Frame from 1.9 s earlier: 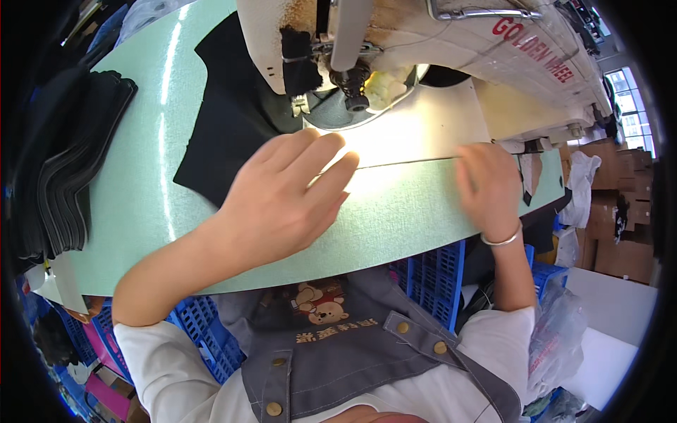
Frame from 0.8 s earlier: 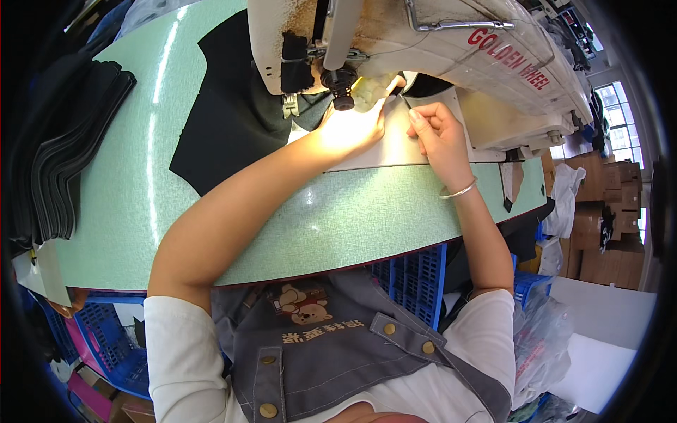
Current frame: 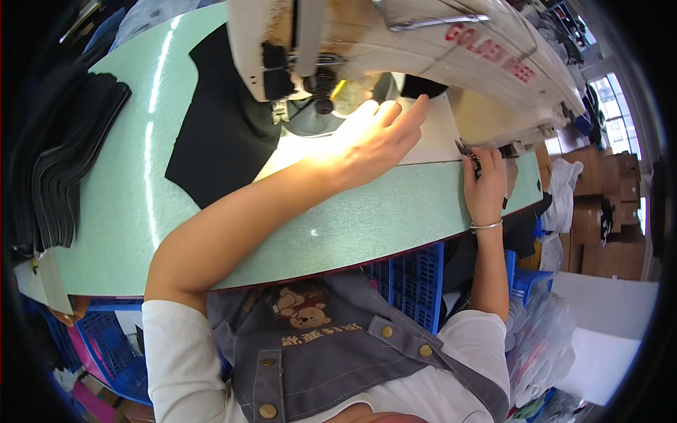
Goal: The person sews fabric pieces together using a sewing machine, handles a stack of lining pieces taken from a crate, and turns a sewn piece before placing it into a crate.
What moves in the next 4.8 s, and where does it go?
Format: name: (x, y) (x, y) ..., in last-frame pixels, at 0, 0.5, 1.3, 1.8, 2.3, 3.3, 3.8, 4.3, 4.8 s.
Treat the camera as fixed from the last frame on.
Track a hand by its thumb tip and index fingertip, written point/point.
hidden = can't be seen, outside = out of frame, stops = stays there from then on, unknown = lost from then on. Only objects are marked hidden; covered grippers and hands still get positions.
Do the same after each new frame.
black thread snips: (472, 160) (488, 170) (492, 179) stops
grey sewn boot lining with zigzag seams: (423, 87) (436, 110) (287, 276) (263, 301) (223, 294) (258, 278) (275, 311) (503, 260) (537, 137)
left hand: (388, 146)/(400, 131) (415, 170)/(419, 164) (237, 292)/(264, 251) (239, 352)/(269, 292) (303, 333)/(302, 313) (292, 223)/(287, 191) (308, 293)/(314, 271) (333, 317)/(335, 313) (174, 245)/(197, 206)
right hand: (467, 156)/(473, 148) (483, 169)/(485, 161) (376, 195)/(355, 124) (300, 172)/(308, 181) (328, 320)/(293, 293) (292, 319)/(284, 318) (324, 311)/(331, 300) (569, 275)/(556, 279) (539, 155)/(545, 138)

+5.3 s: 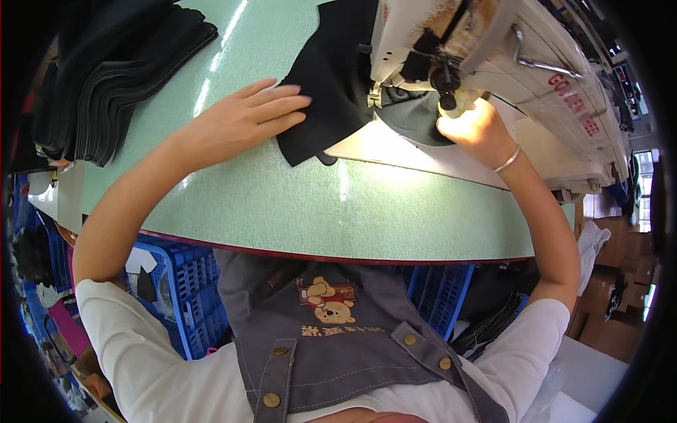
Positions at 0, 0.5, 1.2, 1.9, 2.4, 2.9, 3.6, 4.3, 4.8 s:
black fabric boot panel with grey backing: (333, 90) (332, 89) (340, 96) (338, 90) (338, 79) (334, 72) (343, 65) (342, 63) (339, 61)
left hand: (263, 126)/(306, 114) (285, 127)/(293, 114) (320, 178)/(344, 152) (328, 164)/(353, 149) (321, 154)/(351, 139) (330, 137)/(352, 128) (350, 136)/(353, 126) (344, 125)/(353, 117) (347, 119)/(354, 111)
right hand: (449, 131)/(453, 132) (428, 137)/(396, 125) (397, 170)/(387, 145) (404, 154)/(386, 129) (390, 154)/(385, 132) (391, 156)/(391, 143) (419, 145)/(408, 133) (395, 161)/(380, 136) (376, 152)/(361, 124)

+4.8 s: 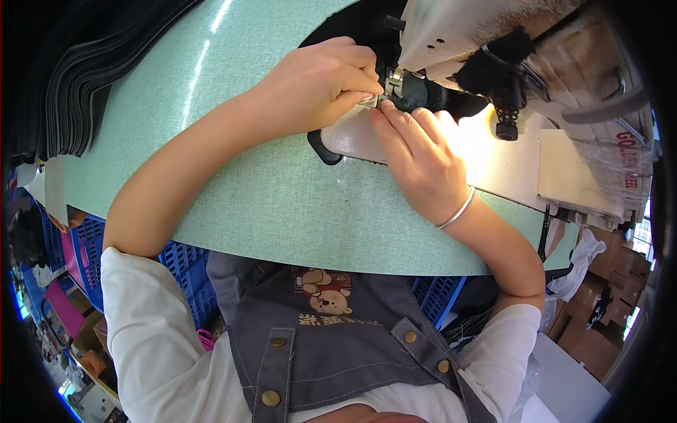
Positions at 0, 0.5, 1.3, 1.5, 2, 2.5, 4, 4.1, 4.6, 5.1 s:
black fabric boot panel with grey backing: (365, 30) (368, 24) (349, 39) (349, 38) (355, 40) (365, 54) (363, 58) (363, 63) (371, 72) (369, 63)
left hand: (364, 98)/(373, 89) (353, 76)/(367, 71) (330, 115)/(341, 112) (330, 121)/(344, 116) (343, 118)/(353, 116) (341, 112)/(350, 113) (326, 109)/(353, 100) (322, 136)/(353, 129) (346, 149)/(368, 138) (340, 131)/(374, 118)
right hand: (395, 141)/(382, 108) (405, 144)/(396, 115) (432, 122)/(417, 102) (431, 128)/(418, 109) (458, 122)/(443, 100) (440, 138)/(420, 115) (469, 137)/(455, 117) (455, 146)/(426, 130) (421, 156)/(417, 138) (419, 144)/(409, 117)

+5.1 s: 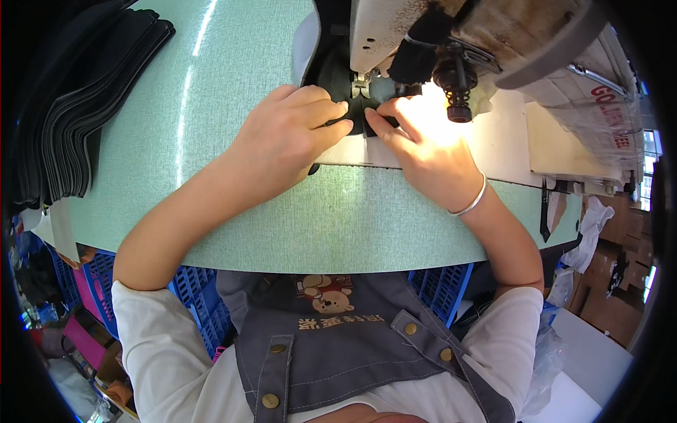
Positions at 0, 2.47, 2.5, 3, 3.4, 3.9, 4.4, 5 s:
black fabric boot panel with grey backing: (333, 69) (318, 25) stops
stack of grey sole-shaped lining pieces: hidden (438, 351) (438, 351) (439, 352) (441, 351) (438, 360) (438, 358) (506, 319)
left hand: (313, 141)/(343, 123) (116, 77)/(121, 56) (119, 81)/(125, 60) (122, 79)/(127, 56) (127, 78)/(135, 59) (125, 82)/(133, 66) (124, 85)/(131, 70) (411, 351)/(468, 285)
right hand: (394, 140)/(379, 115) (477, 350)/(481, 347) (471, 350)/(475, 347) (424, 337)/(445, 325) (417, 344)/(441, 325) (418, 353)/(434, 332) (419, 355)/(428, 339) (482, 334)/(505, 294)

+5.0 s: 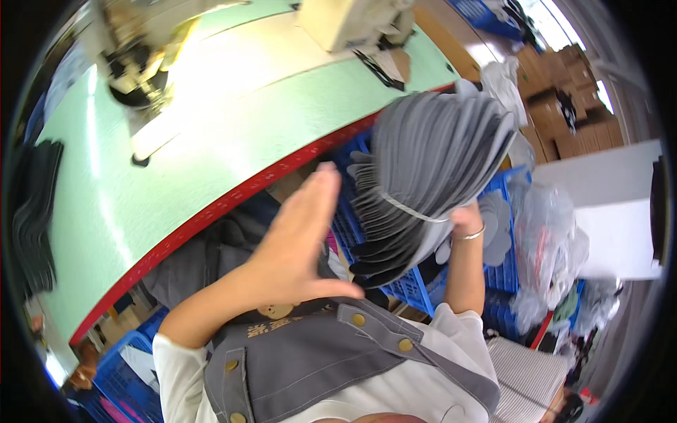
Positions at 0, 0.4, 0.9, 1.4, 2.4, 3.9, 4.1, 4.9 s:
stack of grey sole-shaped lining pieces: (428, 180) (367, 145) (242, 196) (223, 221) (211, 249) (135, 261) (136, 268) (160, 288)
thin white bundle band: (410, 210) (323, 207) (247, 153) (177, 147) hidden hidden hidden hidden
left hand: (352, 281)/(330, 171) (356, 243)/(284, 117) (249, 214)/(265, 153) (193, 193)/(212, 161) (208, 247)/(238, 175) (145, 303)/(173, 240) (126, 290)/(147, 229) (134, 252)/(171, 203)
right hand: (427, 218)/(425, 170) (343, 216)/(344, 153) (263, 147)/(263, 62) (217, 144)/(210, 88) (308, 9)/(295, 15) unknown

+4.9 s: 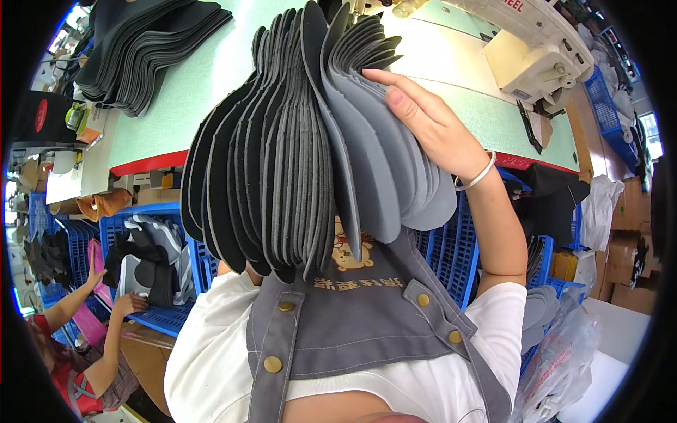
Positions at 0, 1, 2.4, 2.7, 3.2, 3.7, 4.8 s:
stack of grey sole-shaped lining pieces: (312, 148) (406, 126) (425, 173) (432, 169) (551, 304) (476, 302) (475, 295)
left hand: (275, 122)/(332, 112) (403, 78)/(365, 53) (470, 151)/(428, 49) (459, 174)/(447, 64) (438, 150)/(458, 132) (400, 150)/(414, 142) (330, 117)/(347, 105)
right hand: (385, 96)/(365, 80) (452, 87)/(412, 70) (481, 138)/(450, 123) (488, 167)/(468, 148) (538, 298)/(545, 297) (451, 307)/(468, 302) (469, 297)/(496, 276)

